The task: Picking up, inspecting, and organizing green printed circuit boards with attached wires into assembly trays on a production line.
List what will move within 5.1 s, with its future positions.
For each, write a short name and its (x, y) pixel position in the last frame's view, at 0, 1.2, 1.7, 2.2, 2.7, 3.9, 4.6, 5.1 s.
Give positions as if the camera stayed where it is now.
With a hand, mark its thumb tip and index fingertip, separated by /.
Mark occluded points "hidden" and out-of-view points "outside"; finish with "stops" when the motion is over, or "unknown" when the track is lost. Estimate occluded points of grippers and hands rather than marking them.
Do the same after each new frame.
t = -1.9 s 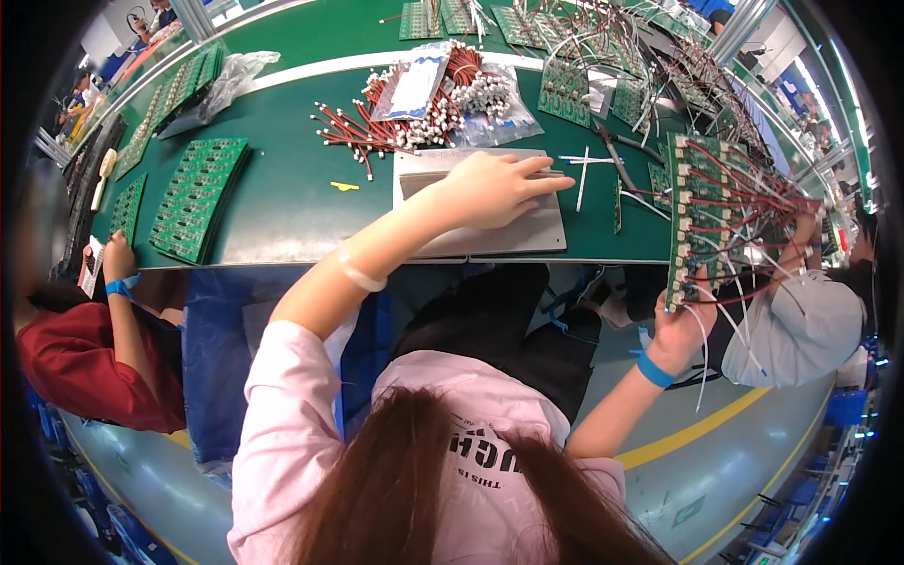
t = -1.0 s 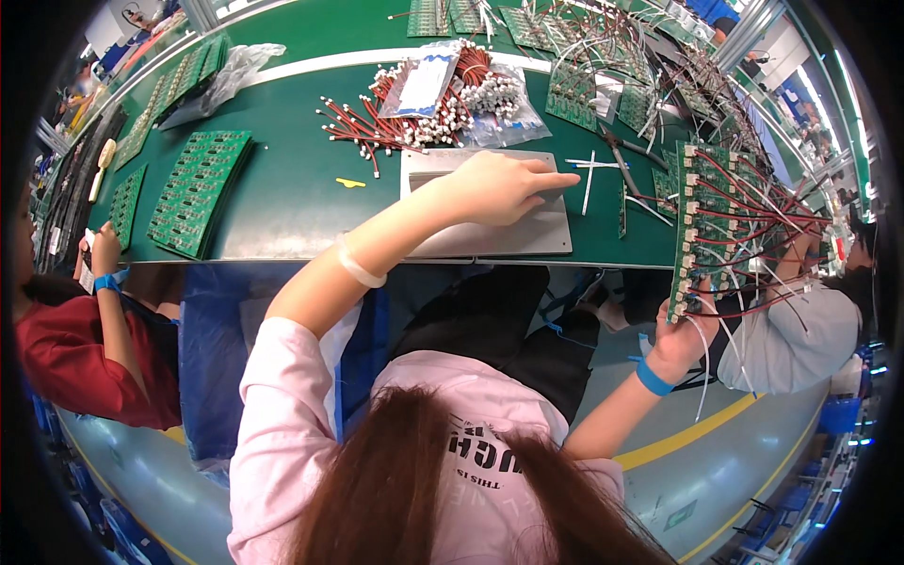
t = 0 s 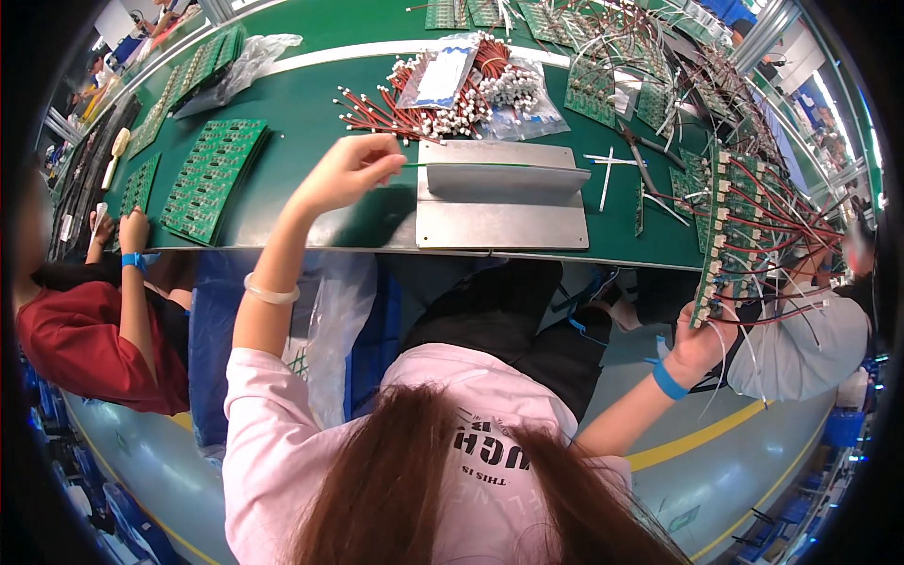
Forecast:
green circuit board section with wires: (742, 233) (518, 121) (549, 123) (541, 132) (526, 134) (592, 150) (668, 190) (478, 214)
green circuit board section with wires: (718, 237) (520, 39) (573, 48) (569, 68) (543, 70) (678, 134) (733, 191) (584, 175)
left hand: (397, 159)/(385, 173) (445, 29)/(468, 39) (448, 44)/outside (510, 105)/(518, 81) (501, 106)/(502, 91) (575, 155)/(575, 174) (338, 129)/(333, 127) (451, 228)/(467, 196)
right hand: (729, 296)/(727, 281) (737, 173)/(732, 147) (633, 86)/(633, 83) (606, 102)/(604, 97) (593, 107)/(591, 91) (672, 185)/(655, 165) (722, 249)/(710, 226) (589, 240)/(575, 215)

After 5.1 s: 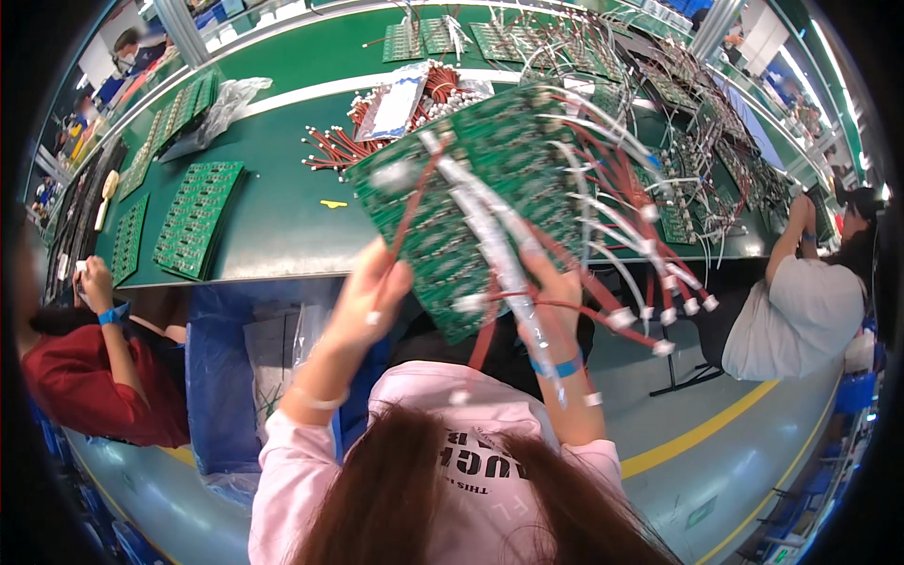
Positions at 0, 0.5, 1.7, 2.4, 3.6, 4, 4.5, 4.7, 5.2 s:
green circuit board section with wires: (424, 233) (463, 236) (460, 195) outside (638, 48) (649, 54) stops
green circuit board section with wires: (520, 184) (563, 240) (627, 231) (790, 286) (774, 298) (783, 269) (775, 267) (778, 264) (746, 202)
left hand: (398, 248)/(415, 218) (453, 231)/(471, 227) (429, 175)/(447, 178) outside (628, 40)/(626, 41) (626, 26)/(620, 22) (640, 59)/(637, 52) (640, 51)/(635, 39) (757, 127)/(751, 135)
right hand: (533, 244)/(520, 222) (619, 277)/(598, 257) (642, 230)/(626, 219) (800, 279)/(797, 281) (787, 253)/(783, 253) (770, 225)/(767, 227) (761, 199)/(758, 203) (759, 195)/(756, 199) (768, 186)/(763, 188)

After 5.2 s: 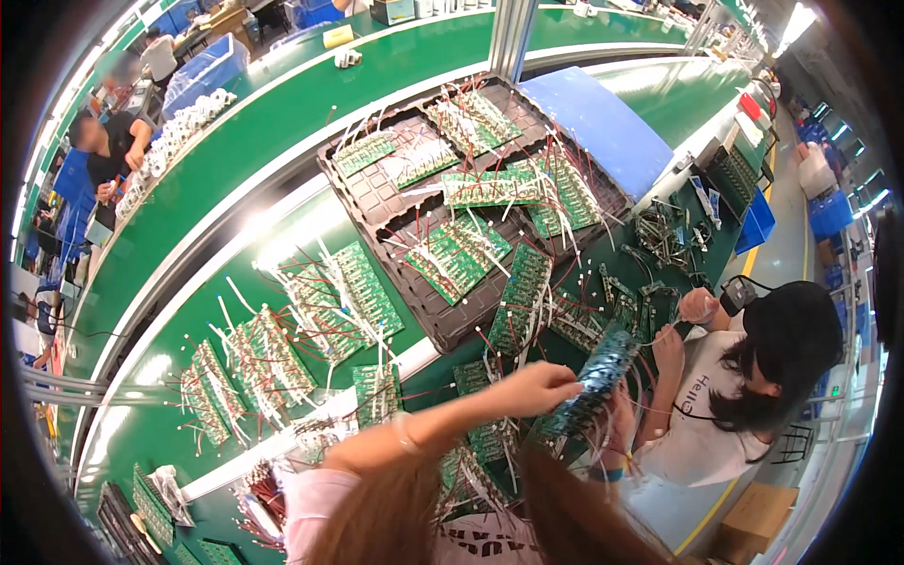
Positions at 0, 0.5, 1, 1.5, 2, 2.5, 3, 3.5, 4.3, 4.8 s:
green circuit board section with wires: (593, 381) (305, 205) (365, 175) (380, 190) (387, 189) stops
small green circuit board with wires: (366, 151) (366, 151) (366, 151) (366, 151) (366, 151) (366, 151) (392, 143) (395, 136) (391, 128) (389, 106)
left hand: (575, 381)/(568, 380) (311, 216)/(317, 216) (370, 194)/(372, 194) (375, 182)/(364, 169) (373, 160)/(351, 158) (378, 154)/(357, 159) (370, 153)/(357, 157) (382, 151)/(375, 152) (367, 124)/(364, 127) (343, 118)/(334, 120)
right hand: (614, 389)/(615, 367) (600, 391)/(586, 388) (607, 387)/(597, 389) (616, 376)/(608, 377) (620, 388)/(617, 385) (631, 397)/(625, 397) (633, 403)/(627, 404) (634, 408)/(629, 409) (633, 406)/(627, 407) (631, 395)/(625, 395)

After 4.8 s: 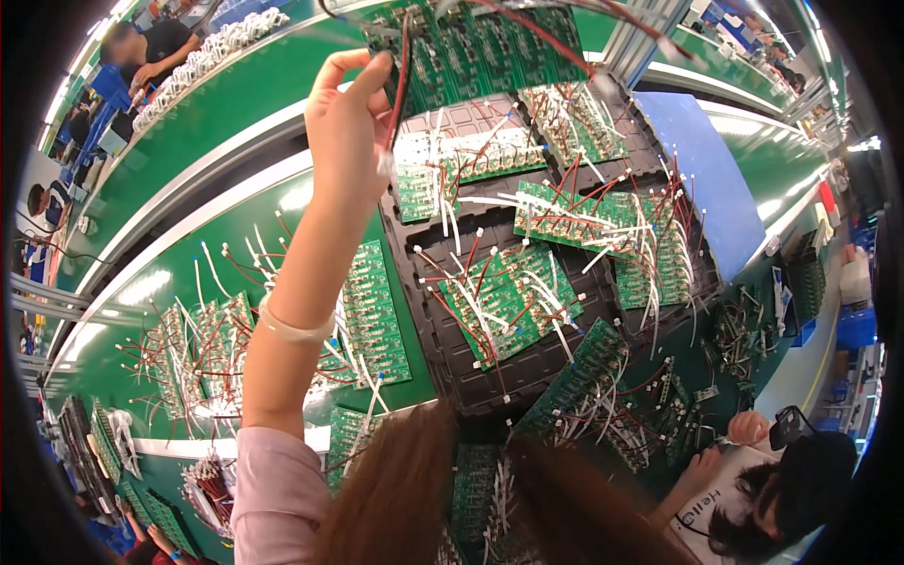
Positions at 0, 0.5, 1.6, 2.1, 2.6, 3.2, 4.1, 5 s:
small green circuit board with wires: (477, 54) (469, 78) (438, 108) stops
green circuit board section with wires: (483, 314) (483, 314) (483, 314) (483, 314) (517, 309) (499, 285) (509, 312) outside
green circuit board section with wires: (537, 290) (537, 290) (537, 290) (537, 290) (565, 288) (529, 274) (549, 265) (598, 559)
left hand: (387, 58)/(371, 60) (390, 90)/(386, 87) (524, 218)/(499, 170) (446, 249)/(446, 229) (496, 339)/(490, 324) (489, 293)/(486, 310) (589, 315)/(548, 265) outside
right hand: (636, 500)/(629, 495) (641, 511)/(635, 506) (641, 522)/(615, 525) (637, 537)/(616, 537) unknown

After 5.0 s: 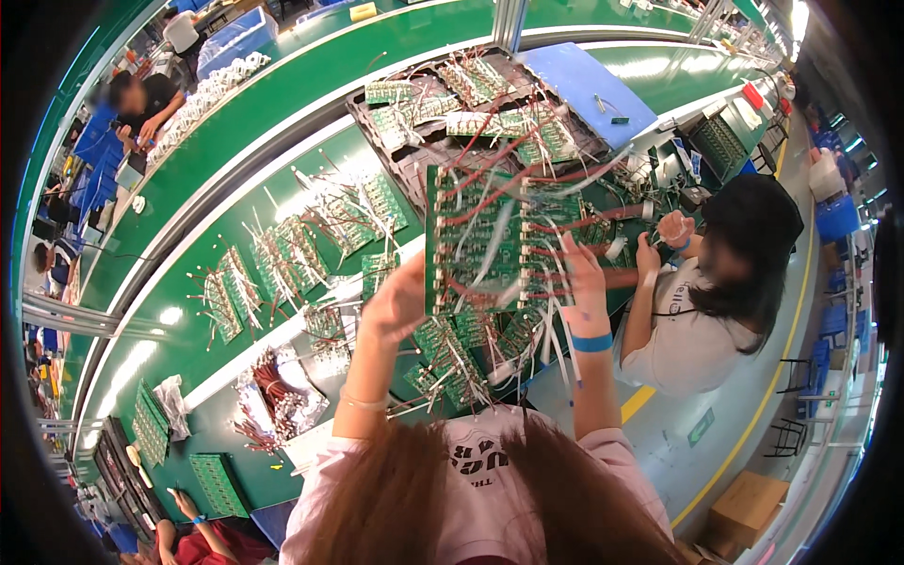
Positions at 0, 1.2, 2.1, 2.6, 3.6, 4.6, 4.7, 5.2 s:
green circuit board section with wires: (463, 243) (492, 292) (408, 209) (439, 186) (424, 164) stops
green circuit board section with wires: (534, 247) (588, 276) (560, 176) (455, 133) (556, 126) (505, 158) (504, 159) (482, 174)
long green circuit board with wires: (501, 204) (501, 204) (501, 204) (501, 204) (501, 204) (473, 175) (480, 177) (510, 188)
left hand: (420, 308)/(450, 242) (480, 291)/(479, 273) (403, 195)/(407, 199) (430, 175)/(431, 177) (484, 207)/(480, 210) (445, 164)/(445, 166) (457, 165)/(455, 165) (460, 168)/(464, 170)
right hand: (569, 240)/(558, 239) (582, 275)/(579, 266) (572, 169)/(567, 167) (473, 133)/(465, 139) (582, 130)/(574, 127) (506, 154)/(497, 150) (504, 160)/(495, 156) (563, 185)/(564, 185)

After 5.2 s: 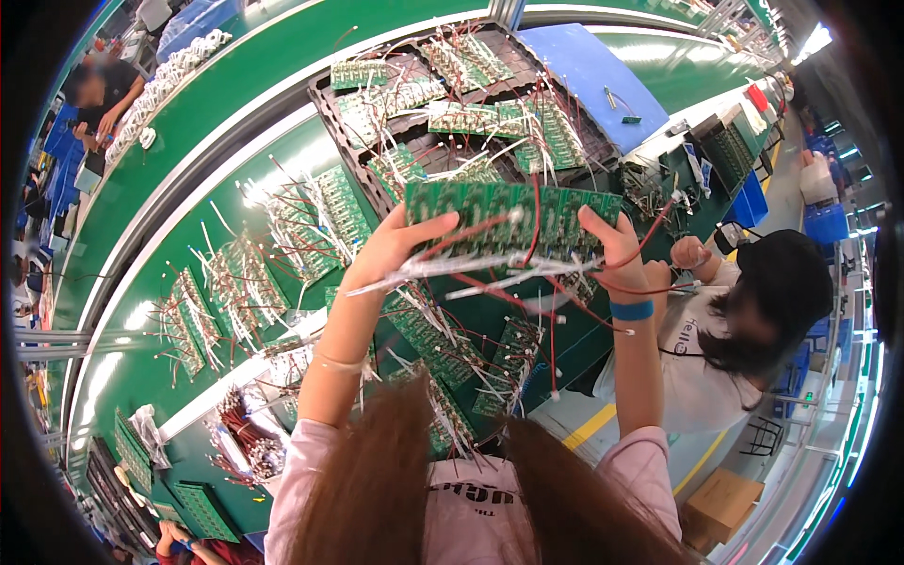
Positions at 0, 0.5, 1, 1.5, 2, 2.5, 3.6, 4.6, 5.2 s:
long green circuit board with wires: (511, 223) (493, 303) (436, 236) (410, 222) (406, 226) (406, 226) (406, 226) hidden hidden
small green circuit board piece with wires: hidden (553, 309) (574, 245) (509, 215) (470, 213) (470, 213) (470, 213) hidden hidden
wide green circuit board panel with wires: (547, 137) (547, 137) (547, 137) (547, 137) (547, 137) (550, 137) (625, 141) (602, 304) (597, 284)
left hand: (450, 211)/(454, 208) (456, 285)/(480, 275) (423, 221)/(431, 222) (383, 219)/(361, 211) (368, 200)/(350, 178) (429, 138)/(418, 134) (444, 118)/(445, 121) (365, 293)/(387, 265) (413, 265)/(437, 242)
right hand: (581, 225)/(580, 222) (558, 291)/(538, 278) (598, 228)/(590, 223) (519, 202)/(520, 207) (554, 150)/(555, 150) (571, 166)/(576, 165) (668, 175)/(663, 181) (675, 346)/(672, 367) (668, 334)/(665, 322)

